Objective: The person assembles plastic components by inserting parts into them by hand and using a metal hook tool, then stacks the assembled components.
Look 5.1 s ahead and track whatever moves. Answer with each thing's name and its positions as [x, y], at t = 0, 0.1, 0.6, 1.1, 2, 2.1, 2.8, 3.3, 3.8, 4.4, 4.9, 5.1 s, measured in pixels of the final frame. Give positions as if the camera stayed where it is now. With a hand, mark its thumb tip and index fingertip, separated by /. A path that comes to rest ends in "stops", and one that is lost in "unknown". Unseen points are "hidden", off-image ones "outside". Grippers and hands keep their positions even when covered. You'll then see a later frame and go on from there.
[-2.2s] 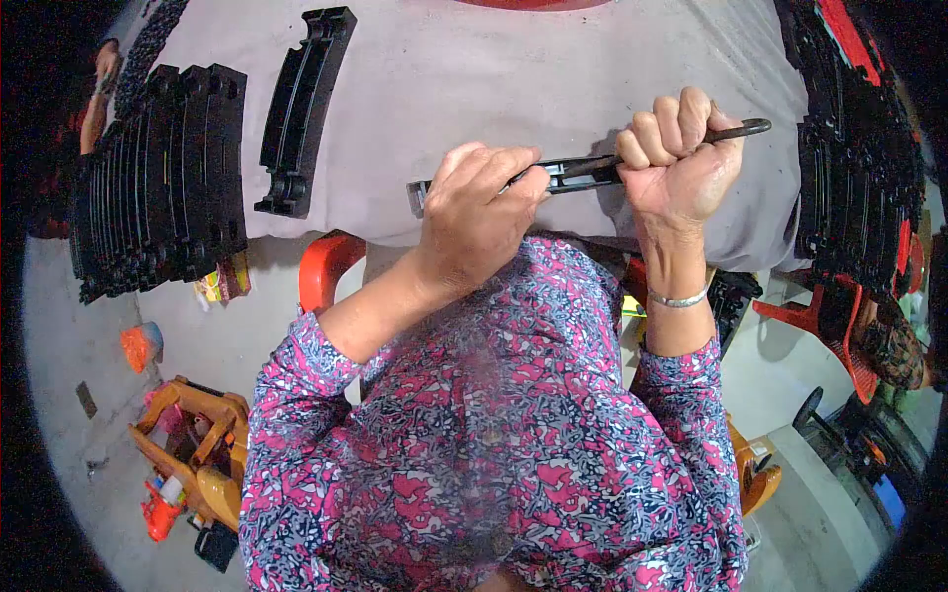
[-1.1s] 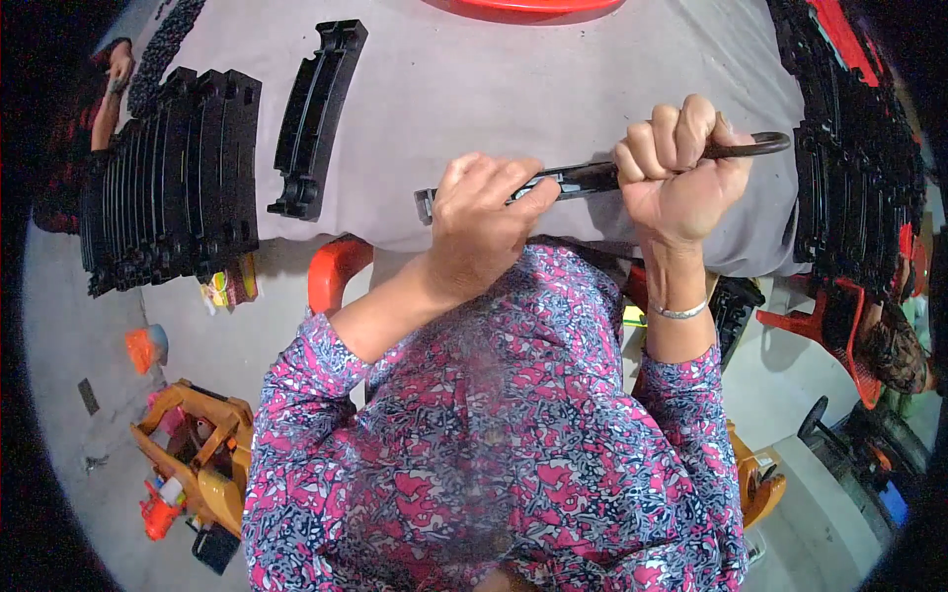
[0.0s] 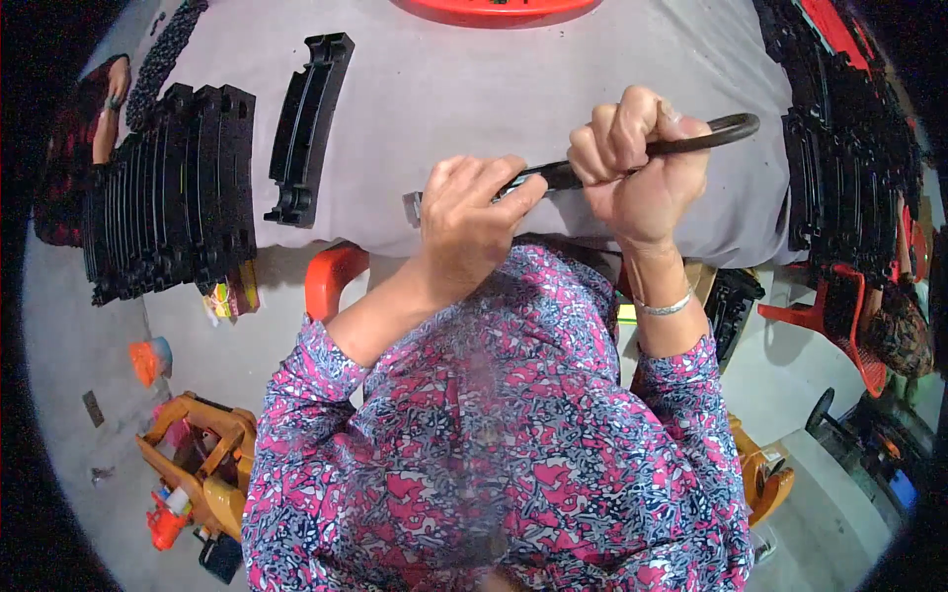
metal hook tool with loop handle: [637, 154] [636, 143] [597, 111] [628, 126] [570, 146] [533, 156] [654, 151] [646, 153] [641, 151] [639, 136] [713, 134] [642, 154]
left hand: [523, 202]/[541, 183] [522, 201]/[537, 182] [517, 208]/[539, 186] [529, 226]/[542, 196] [527, 238]/[545, 206] [526, 240]/[550, 204] [523, 227]/[543, 201] [522, 224]/[543, 199] [524, 221]/[536, 201] [522, 199]/[536, 189] [517, 198]/[524, 167] [509, 187]/[523, 145]
right hand: [692, 100]/[638, 155] [684, 80]/[636, 142] [581, 58]/[573, 135] [660, 49]/[635, 128] [538, 112]/[581, 161] [537, 114]/[575, 167] [714, 99]/[680, 159] [701, 105]/[670, 157] [695, 98]/[665, 154] [680, 79]/[650, 135] [725, 84]/[709, 127] [629, 148]/[622, 131]

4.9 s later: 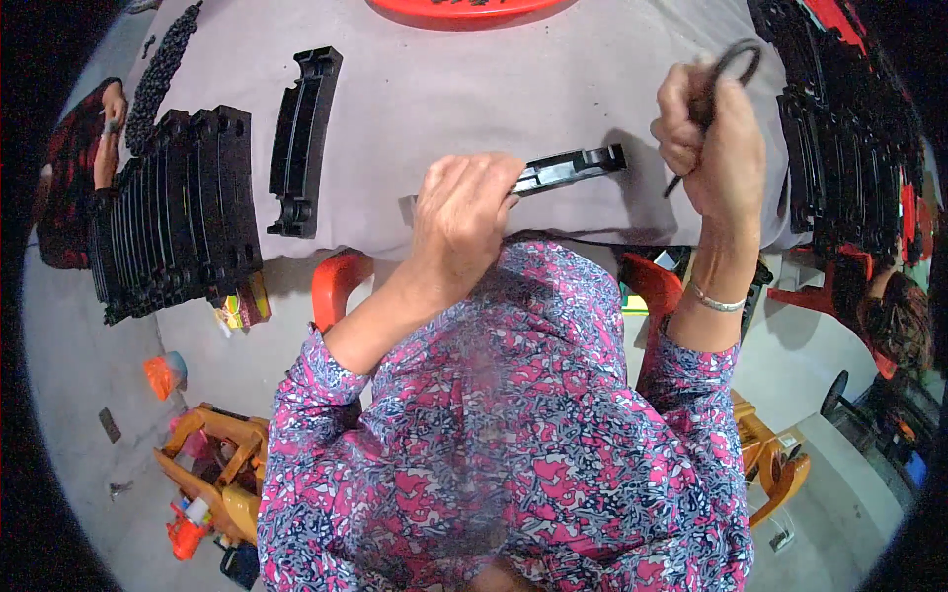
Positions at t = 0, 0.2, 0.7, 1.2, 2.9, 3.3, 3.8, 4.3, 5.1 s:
metal hook tool with loop handle: [702, 118] [635, 145] [568, 230] [674, 173] [618, 122] [613, 124] [622, 114] [675, 112] [645, 111]
long black plastic bracket: [521, 178] [519, 173] [503, 161] [505, 154] [524, 181] [524, 183] [525, 179] [509, 186] [515, 187]
left hand: [515, 196]/[518, 165] [506, 185]/[516, 143] [469, 157]/[495, 112] [539, 231]/[482, 126] [510, 212]/[527, 192] [503, 214]/[526, 187] [504, 211]/[524, 181] [481, 242]/[472, 162] [488, 236]/[488, 163]
right hand: [710, 68]/[697, 112] [622, 139]/[613, 123] [546, 200]/[541, 233] [704, 105]/[682, 171] [674, 54]/[669, 121] [665, 53]/[663, 116] [697, 39]/[675, 99] [645, 71]/[655, 85] [521, 181]/[549, 135]

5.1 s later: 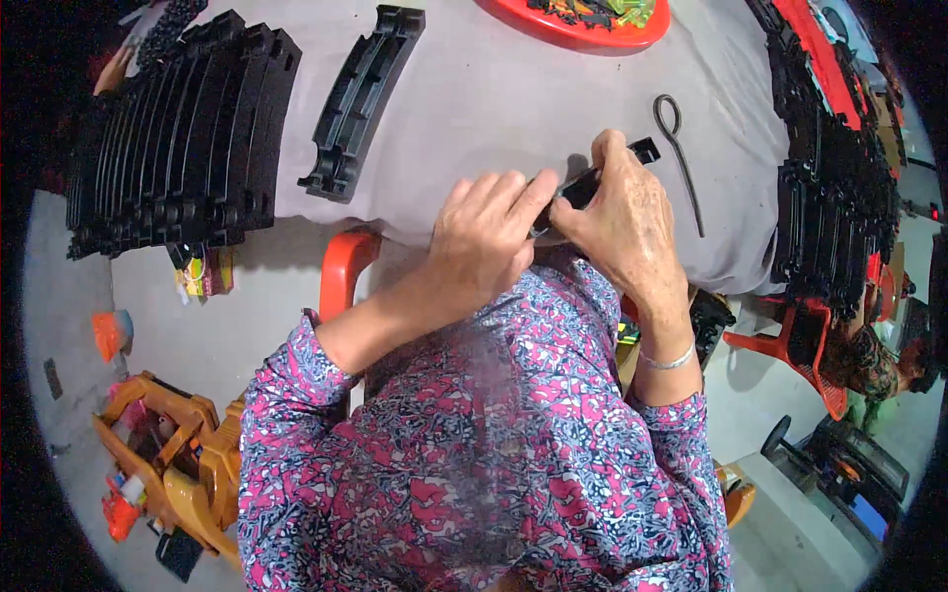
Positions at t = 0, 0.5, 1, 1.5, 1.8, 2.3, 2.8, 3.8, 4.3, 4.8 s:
long black plastic bracket: [563, 201] [564, 187] [541, 156] [422, 95] [419, 97] [396, 100] stops
long black plastic bracket: hidden hidden hidden hidden hidden hidden hidden [782, 54] outside [671, 21]
long black plastic bracket: hidden hidden hidden hidden hidden hidden hidden [805, 64] [700, 1] [704, 36]
left hand: [523, 242]/[550, 173] [531, 245]/[557, 175] [518, 234]/[522, 148] [451, 214]/[428, 135] [444, 213]/[437, 156] [471, 234]/[485, 199] [493, 208]/[506, 170] [469, 260]/[465, 222] [480, 241]/[483, 208] [470, 237]/[472, 203]
right hand: [569, 197]/[603, 162] [561, 179]/[591, 149] [530, 152]/[561, 112] [417, 106]/[426, 59] [393, 116]/[401, 62] [566, 42]/[578, 23] [765, 74]/[779, 73] [775, 42]/[799, 56] [701, 32]/[713, 27] [753, 33]/[781, 46]

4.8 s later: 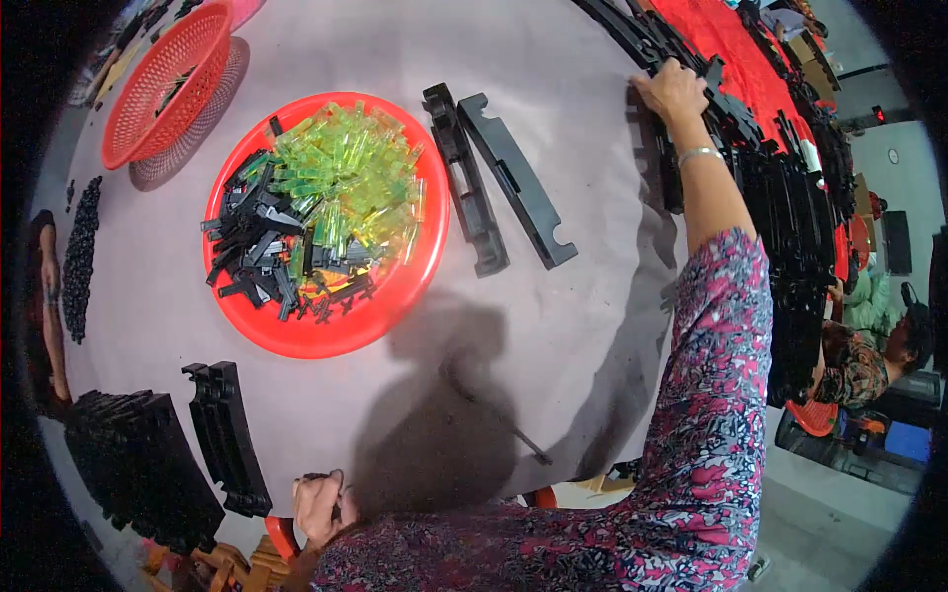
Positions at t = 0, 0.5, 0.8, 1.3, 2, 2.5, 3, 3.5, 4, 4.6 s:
long black plastic bracket: hidden [647, 112] [641, 94] [527, 148] [543, 185] [552, 210] stops
long black plastic bracket: hidden hidden hidden hidden [475, 243] [489, 248] [424, 373] [372, 468] stops
left hand: [349, 491]/[336, 475] [351, 498]/[337, 476] [349, 487]/[341, 472] [355, 474]/[344, 462] [354, 472]/[344, 462] [357, 469]/[345, 460] [357, 475]/[347, 467] [364, 470]/[334, 454] [373, 465]/[363, 452] [378, 471]/[368, 456]
right hand: [625, 71]/[667, 68] [630, 106]/[651, 85] [630, 52]/[633, 31] [454, 157]/[518, 129] [490, 242]/[529, 231] [474, 277]/[507, 255] [475, 410]/[501, 405] [427, 455]/[430, 443] [432, 294]/[441, 264] [395, 220]/[416, 185]

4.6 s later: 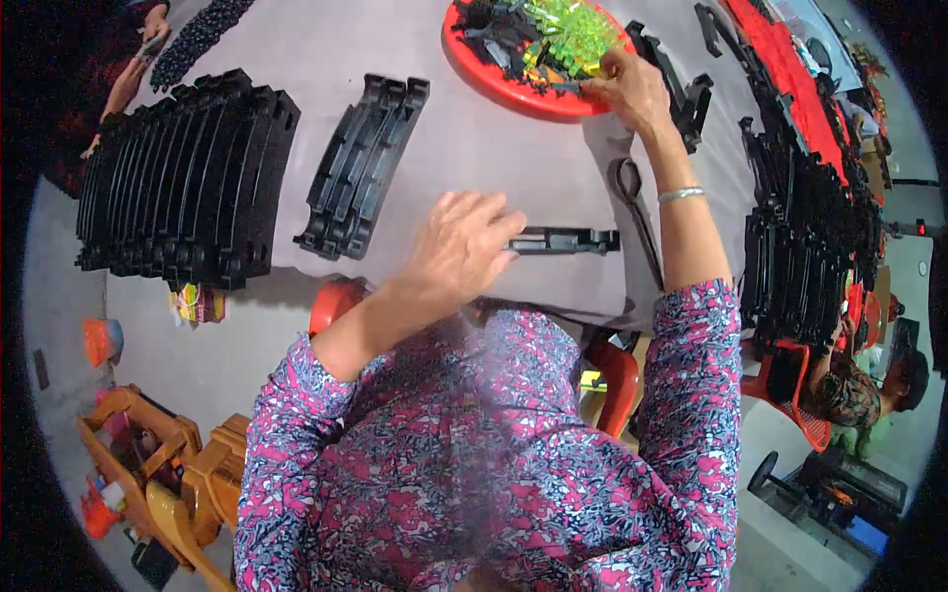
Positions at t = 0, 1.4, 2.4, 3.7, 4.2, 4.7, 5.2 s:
long black plastic bracket: [521, 240] [522, 244] [520, 243] [516, 249] [522, 271] stops
small translucent green insert: [595, 74] [525, 241] [532, 237] [526, 243] [531, 265] stops
small flat black plastic clip: hidden hidden hidden hidden hidden [554, 77] [582, 65]
left hand: [509, 254]/[517, 225] [514, 259]/[517, 230] [521, 236]/[523, 225] [500, 260]/[515, 223] [496, 278]/[520, 250] [500, 283]/[522, 253] [509, 281]/[522, 231]
right hand: [586, 81]/[605, 69] [546, 244]/[558, 242] [542, 269]/[546, 247] [647, 203]/[646, 198] [582, 91]/[583, 78] [562, 83]/[562, 75] [592, 60]/[589, 65]

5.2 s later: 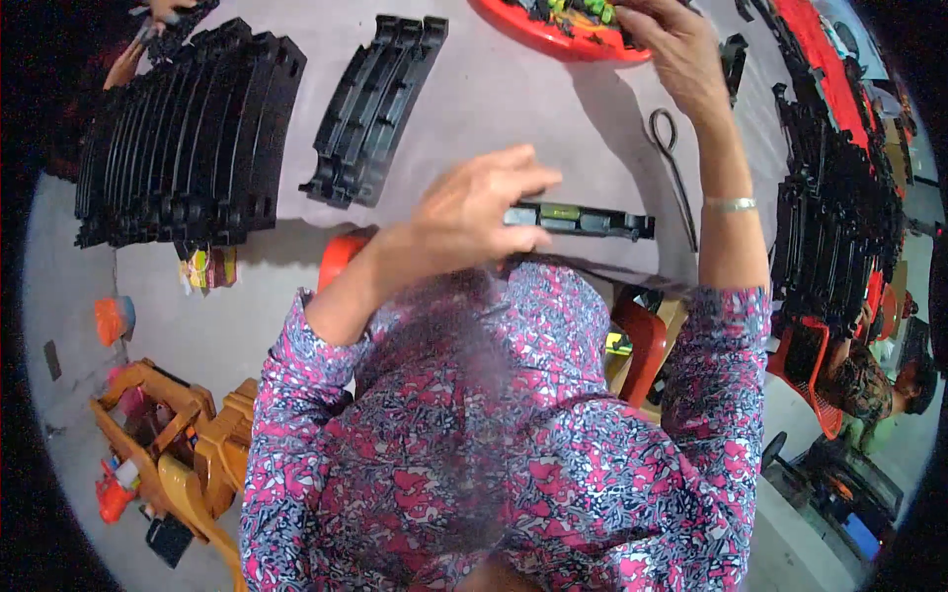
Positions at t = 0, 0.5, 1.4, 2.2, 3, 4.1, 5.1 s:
small flat black plastic clip: [613, 12] [577, 171] [580, 215] [566, 218] [569, 219] [552, 221] [563, 215]
left hand: [536, 233]/[550, 179] [558, 168]/[571, 164] [530, 232]/[543, 186] [542, 232]/[541, 200] [530, 240]/[551, 221] [523, 235]/[536, 223] [519, 239]/[536, 224]
right hand: [624, 7]/[621, 13] [598, 173]/[591, 159] [599, 212]/[602, 215] [593, 213]/[599, 210] [595, 213]/[609, 204] [560, 242]/[560, 225] [602, 228]/[602, 218]

